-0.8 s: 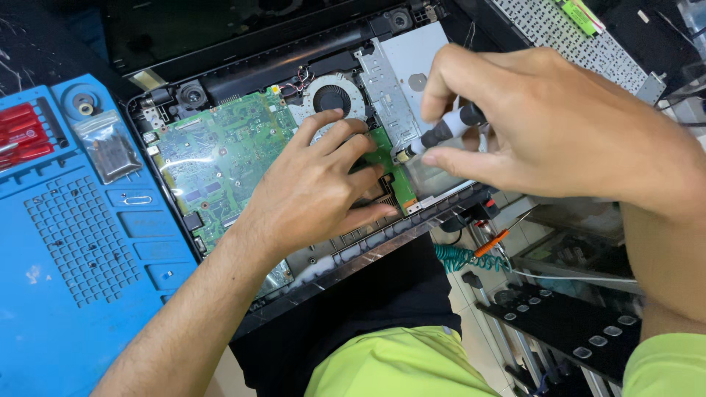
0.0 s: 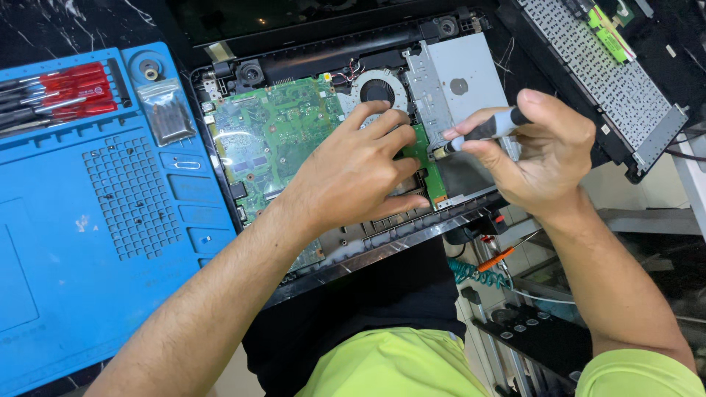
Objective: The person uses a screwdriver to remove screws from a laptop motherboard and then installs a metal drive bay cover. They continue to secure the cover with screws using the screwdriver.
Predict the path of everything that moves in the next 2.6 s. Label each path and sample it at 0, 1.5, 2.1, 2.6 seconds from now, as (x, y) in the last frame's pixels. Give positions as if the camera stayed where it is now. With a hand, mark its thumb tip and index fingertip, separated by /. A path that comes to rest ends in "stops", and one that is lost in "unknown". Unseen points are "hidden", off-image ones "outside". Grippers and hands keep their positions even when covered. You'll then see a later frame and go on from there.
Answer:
black and gray precision screwdriver: (488, 129) (419, 50) (553, 106) (534, 119)
left hand: (429, 212)/(406, 175) (443, 141)/(434, 121) (426, 122)/(421, 109) (402, 101)/(407, 104)
right hand: (467, 150)/(524, 115) (428, 45)/(431, 34) (534, 106)/(677, 98) (506, 117)/(645, 133)

